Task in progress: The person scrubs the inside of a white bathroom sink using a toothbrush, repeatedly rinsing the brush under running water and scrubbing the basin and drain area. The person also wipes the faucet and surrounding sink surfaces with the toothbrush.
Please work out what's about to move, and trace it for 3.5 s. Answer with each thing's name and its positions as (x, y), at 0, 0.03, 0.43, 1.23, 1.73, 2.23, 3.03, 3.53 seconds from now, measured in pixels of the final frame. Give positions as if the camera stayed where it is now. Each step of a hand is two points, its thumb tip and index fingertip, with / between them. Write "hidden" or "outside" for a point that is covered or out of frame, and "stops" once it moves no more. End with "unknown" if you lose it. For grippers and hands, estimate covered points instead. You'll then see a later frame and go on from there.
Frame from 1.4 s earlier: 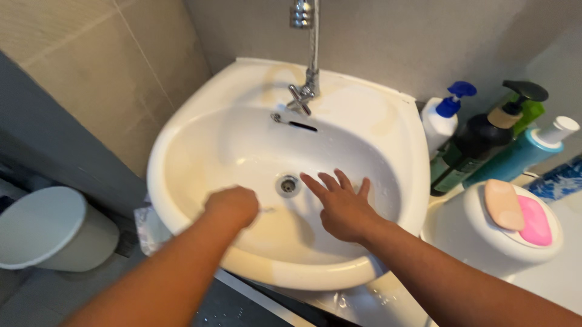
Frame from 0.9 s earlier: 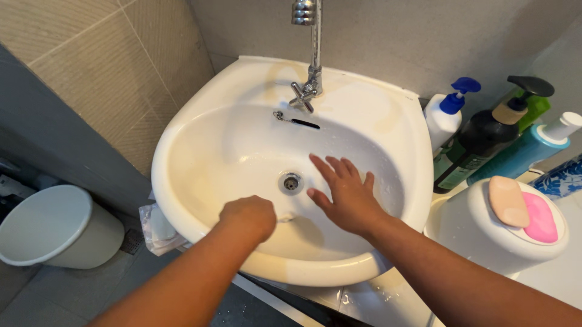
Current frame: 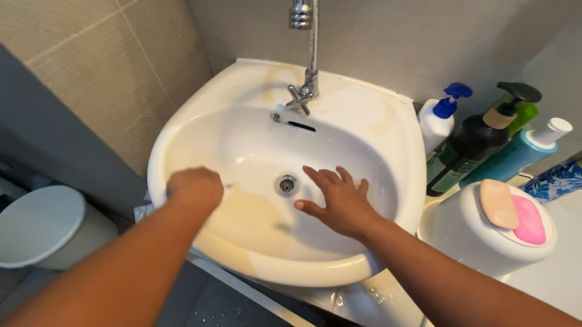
white toothbrush: (226, 186) (232, 191) (223, 160) (277, 203) (268, 193) (267, 194) (275, 195) (279, 167)
left hand: (223, 199)/(223, 201) (223, 199)/(223, 201) (205, 174)/(204, 175) (260, 212)/(253, 215) (259, 204)/(254, 211) (257, 201)/(250, 208) (264, 206)/(256, 211) (268, 193)/(262, 184)
right hand: (297, 209)/(307, 169) (297, 208)/(308, 169) (303, 213)/(306, 177) (308, 212)/(303, 182) (301, 209)/(305, 184) (302, 207)/(308, 201) (302, 208)/(308, 204) (282, 188)/(275, 196)

